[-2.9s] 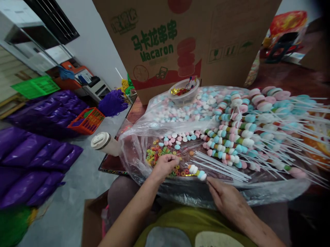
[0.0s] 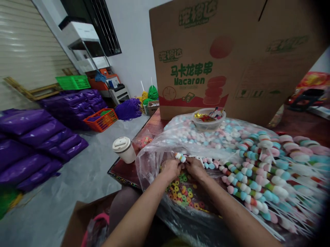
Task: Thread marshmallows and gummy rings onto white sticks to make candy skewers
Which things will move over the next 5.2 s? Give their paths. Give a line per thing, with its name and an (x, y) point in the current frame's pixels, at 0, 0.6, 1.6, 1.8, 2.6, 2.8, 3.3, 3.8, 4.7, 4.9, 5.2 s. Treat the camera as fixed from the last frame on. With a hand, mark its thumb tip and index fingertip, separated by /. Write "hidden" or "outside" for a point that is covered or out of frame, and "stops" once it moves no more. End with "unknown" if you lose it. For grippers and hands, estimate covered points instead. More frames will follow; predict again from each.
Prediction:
candy skewer on white stick: (181, 158) (188, 164) (206, 174) (208, 177) (203, 194) (203, 195) (202, 194) (193, 190) (198, 191) (279, 141) (274, 141)
pink and blue marshmallow pair: hidden hidden (199, 180) (200, 181) (189, 177) (187, 178) (190, 179) (189, 178) hidden hidden hidden
left hand: (181, 167)/(181, 166) (185, 171)/(186, 171) (201, 186)/(199, 180) (204, 187)/(200, 177) (194, 181)/(189, 174) (192, 180)/(188, 174) (190, 184)/(191, 175) (189, 181)/(190, 176) (187, 167)/(189, 174) (176, 163)/(175, 162) (176, 173)/(177, 174)
right hand: (183, 162)/(182, 161) (192, 171)/(190, 170) (201, 182)/(198, 182) (203, 187)/(198, 181) (211, 208)/(207, 213) (213, 212)/(209, 216) (211, 215)/(207, 215) (200, 203)/(196, 206) unknown

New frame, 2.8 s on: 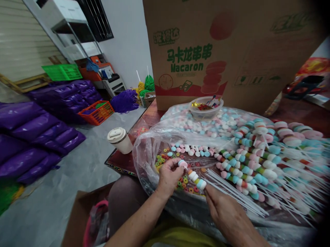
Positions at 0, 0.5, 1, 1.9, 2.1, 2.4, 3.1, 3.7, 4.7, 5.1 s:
candy skewer on white stick: (197, 180) (196, 178) (188, 175) (191, 176) (274, 125) (270, 126) stops
candy skewer on white stick: hidden hidden hidden hidden hidden hidden hidden (197, 160) (193, 175) (193, 178)
pink and white marshmallow pair: hidden hidden hidden hidden hidden hidden (179, 155) (190, 165) (184, 168) (189, 176)
left hand: (187, 166)/(183, 161) (185, 170)/(186, 162) (184, 168)/(186, 162) (182, 154)/(184, 160) (172, 151)/(171, 150) (171, 161)/(173, 161) (181, 156)/(182, 152) (190, 161)/(193, 164) (186, 172)/(186, 167) (189, 179)/(192, 174)
right hand: (206, 194)/(203, 197) (204, 196)/(200, 196) (194, 186)/(191, 189) unknown

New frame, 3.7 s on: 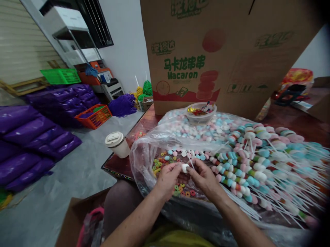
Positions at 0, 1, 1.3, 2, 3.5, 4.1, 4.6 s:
candy skewer on white stick: (191, 163) (188, 179) (189, 182) (203, 180) (195, 187) (192, 192) (188, 188)
pink and white marshmallow pair: (185, 168) (180, 171) (185, 179) (204, 181) (196, 188) (193, 194) (189, 188)
left hand: (185, 164)/(188, 167) (182, 175)/(182, 170) (184, 182)/(187, 178) (182, 168)/(182, 169) (188, 176)/(185, 174) (184, 187)/(189, 191) (183, 188)/(186, 190)
right hand: (186, 167)/(188, 169) (201, 193)/(191, 180) (199, 192)/(190, 185) (209, 187)/(206, 190) (204, 196)/(201, 200) (202, 205)/(194, 202) (198, 199)/(191, 197)

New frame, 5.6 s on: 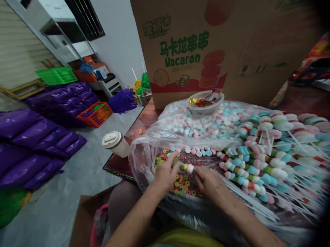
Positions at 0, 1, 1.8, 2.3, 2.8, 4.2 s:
candy skewer on white stick: (189, 168) (196, 156) (195, 178) (191, 176) (190, 177) (226, 190)
pink and white marshmallow pair: (190, 169) (198, 159) (198, 179) (193, 178) (191, 179) hidden
left hand: (177, 164)/(179, 158) (195, 176)/(193, 167) (184, 174)/(187, 166) (185, 170)/(180, 159) (190, 166)/(190, 173) (208, 171)/(209, 175)
right hand: (196, 174)/(192, 175) (194, 167)/(193, 172) (212, 195)/(203, 190) (199, 185)/(194, 187) (194, 186)/(187, 185) (236, 205)/(228, 203)

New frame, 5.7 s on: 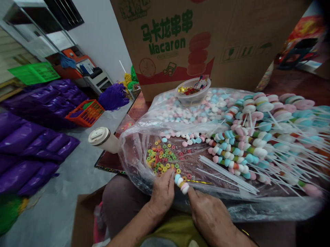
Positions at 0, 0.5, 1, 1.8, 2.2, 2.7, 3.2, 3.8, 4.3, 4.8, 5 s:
candy skewer on white stick: (181, 183) (183, 184) (207, 167) (193, 175) (192, 175) (194, 173) (204, 170) (201, 169) (207, 171) (198, 173) (199, 173)
left hand: (175, 177)/(178, 173) (178, 179)/(183, 180) (190, 160)/(192, 160) (181, 165)/(181, 164) (177, 162)/(179, 166) (177, 163)/(179, 167) (189, 160)/(189, 164) (180, 150)/(181, 152) (187, 155)/(190, 154) (187, 164)/(186, 161) (185, 164)/(186, 162)
right hand: (199, 198)/(189, 196) (199, 201)/(188, 197) (211, 178)/(205, 177) (205, 187)/(198, 187) (204, 187)/(197, 187) (204, 186)/(199, 187) (213, 183)/(207, 181) (211, 180)/(206, 181) (215, 182)/(211, 183) (209, 185)/(202, 184) (208, 184)/(203, 186)

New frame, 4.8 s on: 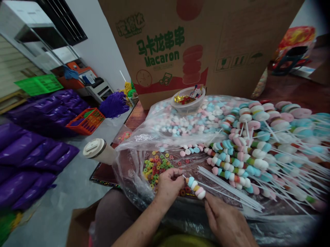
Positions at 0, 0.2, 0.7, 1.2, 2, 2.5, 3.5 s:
candy skewer on white stick: (196, 188) (197, 188) (196, 182) (211, 171) (190, 165) (195, 189) (186, 189)
white and pink marshmallow pair: hidden hidden hidden hidden (187, 181) (174, 175) (176, 178)
left hand: (184, 177)/(184, 174) (182, 178)/(183, 175) (187, 180)/(193, 180) (186, 155)/(186, 154) (183, 174)/(184, 177) (179, 177)/(176, 170) (174, 184)/(179, 176)
right hand: (208, 202)/(201, 201) (208, 201)/(202, 203) (204, 194)/(198, 194) (212, 186)/(208, 188) (189, 184)/(187, 176) (204, 208)/(200, 204) (199, 208)/(193, 207)

